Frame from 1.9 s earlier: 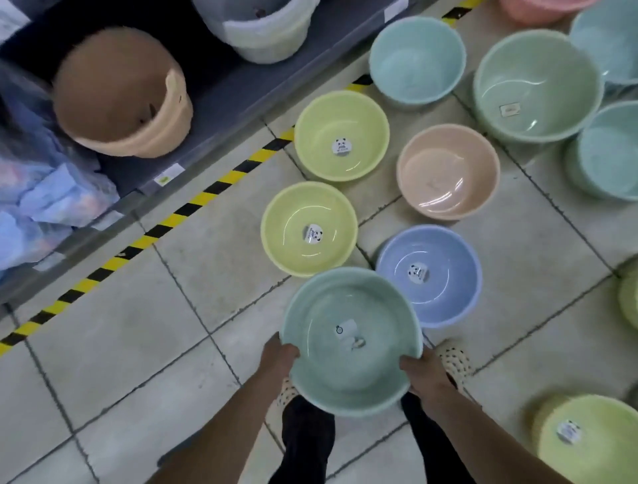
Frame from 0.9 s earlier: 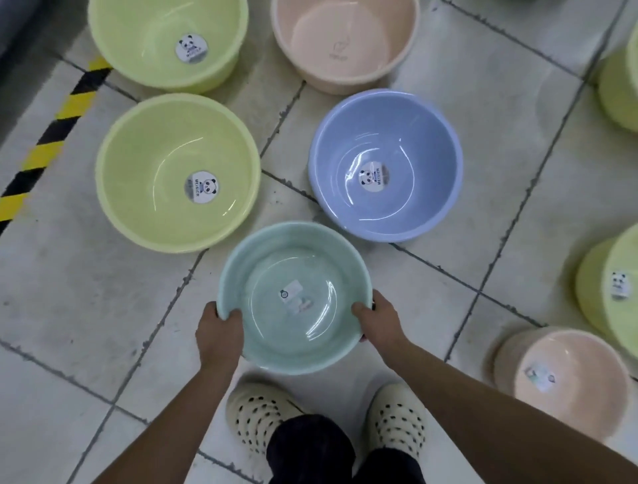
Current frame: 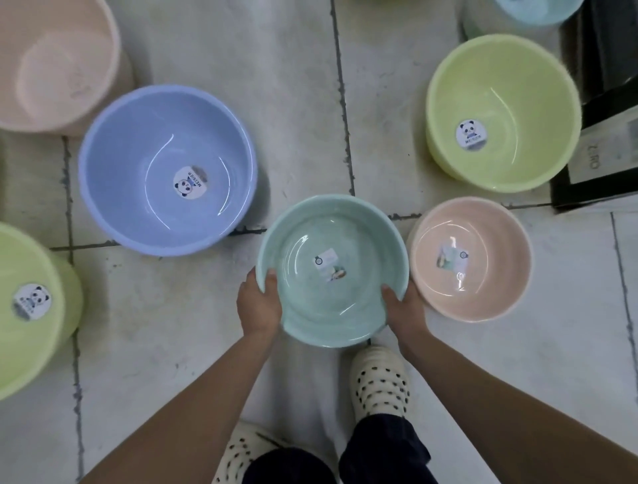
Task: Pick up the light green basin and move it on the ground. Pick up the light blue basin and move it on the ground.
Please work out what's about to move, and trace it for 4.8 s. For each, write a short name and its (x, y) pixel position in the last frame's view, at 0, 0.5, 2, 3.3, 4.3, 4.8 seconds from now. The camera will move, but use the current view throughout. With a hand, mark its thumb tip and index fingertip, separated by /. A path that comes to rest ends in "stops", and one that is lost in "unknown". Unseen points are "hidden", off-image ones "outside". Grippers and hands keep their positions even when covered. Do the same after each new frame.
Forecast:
mint green basin with sticker: (332, 270) (351, 272) stops
periwinkle blue panda basin: (167, 170) (167, 170) outside outside hidden hidden
left hand: (269, 270)/(268, 271) (149, 237)/(150, 235) outside outside unknown
right hand: (382, 286)/(390, 274) (358, 241)/(389, 238) outside outside unknown

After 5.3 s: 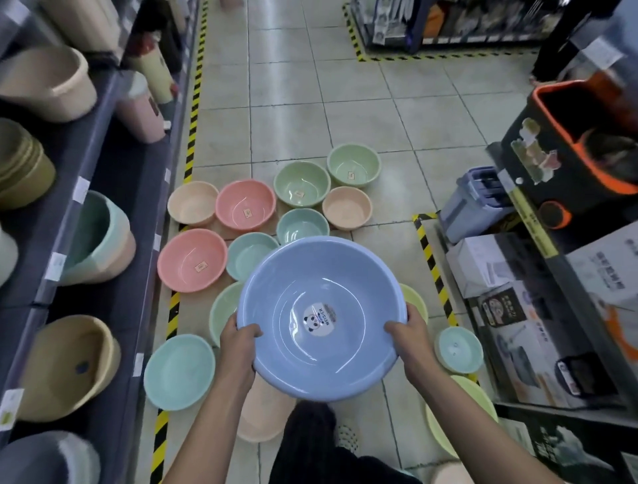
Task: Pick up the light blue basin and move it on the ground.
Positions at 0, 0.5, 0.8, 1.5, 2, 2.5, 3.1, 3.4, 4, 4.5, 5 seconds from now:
periwinkle blue panda basin: (322, 317) (327, 273) (343, 266) (416, 291) (409, 313) (405, 314) (410, 320) (451, 358) (472, 413) (463, 413) (474, 390)
left hand: (259, 337)/(258, 310) (274, 289)/(276, 273) (291, 285)/(292, 271) (379, 291)/(376, 289) (381, 307)/(380, 301) (375, 305)/(379, 300) (380, 307)/(381, 305) (424, 337)/(429, 335) (444, 383)/(446, 375) (442, 385)/(440, 378) (413, 337)/(418, 336)
right hand: (387, 331)/(388, 306) (383, 294)/(380, 286) (395, 288)/(390, 279) (444, 319)/(445, 313) (424, 337)/(427, 336) (421, 335)/(423, 331) (423, 347)/(425, 343) (459, 397)/(463, 393) (474, 451)/(481, 449) (465, 448)/(468, 452) (460, 381)/(462, 381)

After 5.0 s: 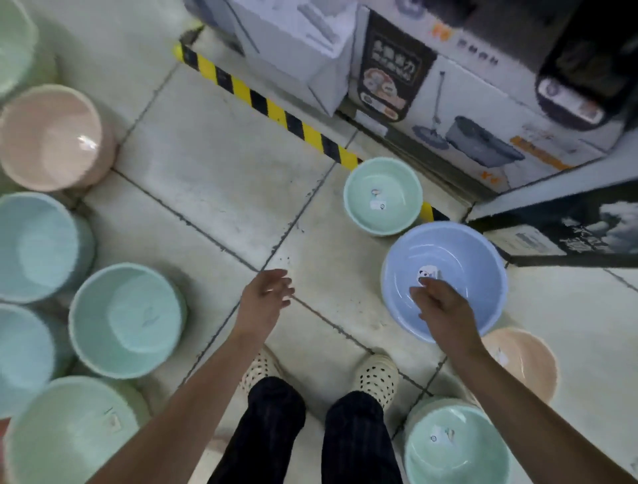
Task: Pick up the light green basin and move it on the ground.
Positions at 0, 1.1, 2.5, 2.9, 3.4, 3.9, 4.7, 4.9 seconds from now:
mint green elephant basin: (126, 320) (126, 320) outside outside outside outside outside outside
left hand: (284, 284)/(289, 278) (37, 459)/(56, 458) outside outside outside outside outside outside
right hand: (412, 287)/(414, 277) (62, 319)/(87, 296) outside (186, 481)/(187, 453) outside outside outside outside

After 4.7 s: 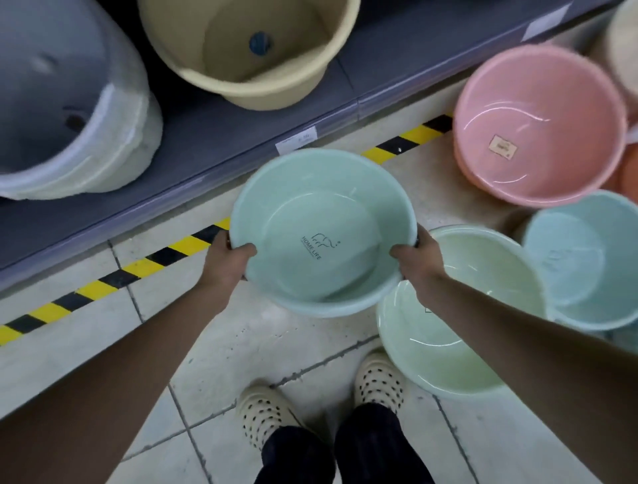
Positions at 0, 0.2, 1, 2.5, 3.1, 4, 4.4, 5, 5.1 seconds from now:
mint green elephant basin: (323, 233) (379, 237) outside outside outside outside outside outside outside
left hand: (256, 250)/(250, 239) (289, 244)/(279, 228) outside outside outside outside outside outside outside
right hand: (396, 252)/(393, 226) (489, 278)/(487, 234) unknown

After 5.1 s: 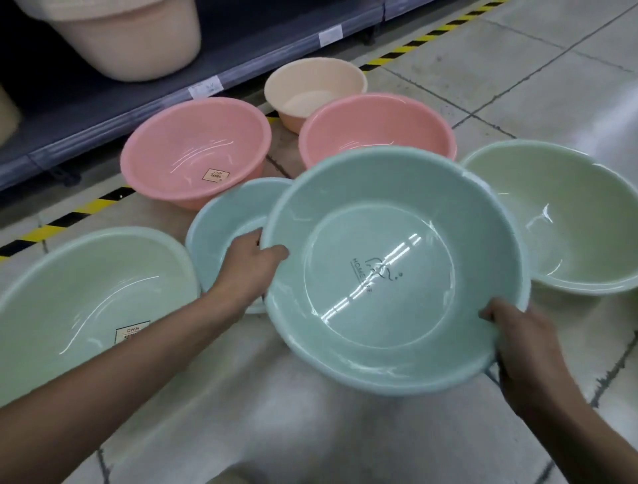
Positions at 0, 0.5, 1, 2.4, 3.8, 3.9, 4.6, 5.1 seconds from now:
mint green elephant basin: (395, 269) (250, 213) (302, 242) outside (316, 42) (317, 40) (343, 41) outside
left hand: (284, 251)/(290, 245) (183, 231)/(184, 222) (231, 253)/(236, 243) (164, 41)/(162, 24) (276, 76)/(276, 79) (280, 74)/(278, 78) (309, 79)/(303, 90) (316, 30)/(310, 25)
right hand: (480, 314)/(473, 302) (329, 221)/(328, 213) (376, 261)/(370, 252) (355, 27)/(345, 14) (360, 54)/(357, 54) (360, 50)/(359, 53) (387, 75)/(384, 75) (407, 19)/(406, 23)

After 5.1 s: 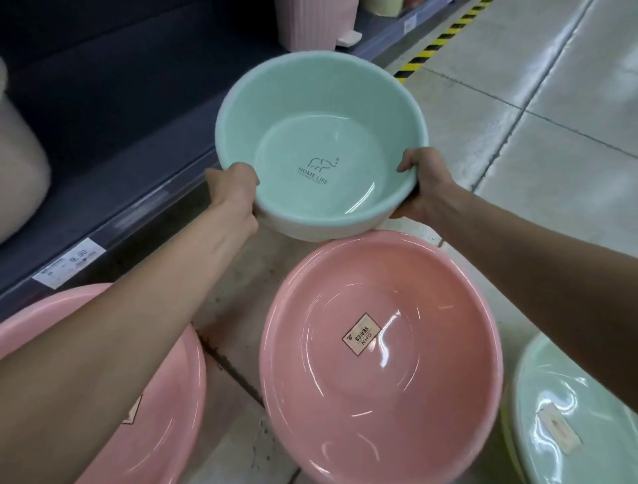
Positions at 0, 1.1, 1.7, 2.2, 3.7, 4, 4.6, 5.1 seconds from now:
left hand: (251, 185)/(238, 169) (607, 264)/(624, 227) unknown
right hand: (399, 176)/(390, 164) outside unknown

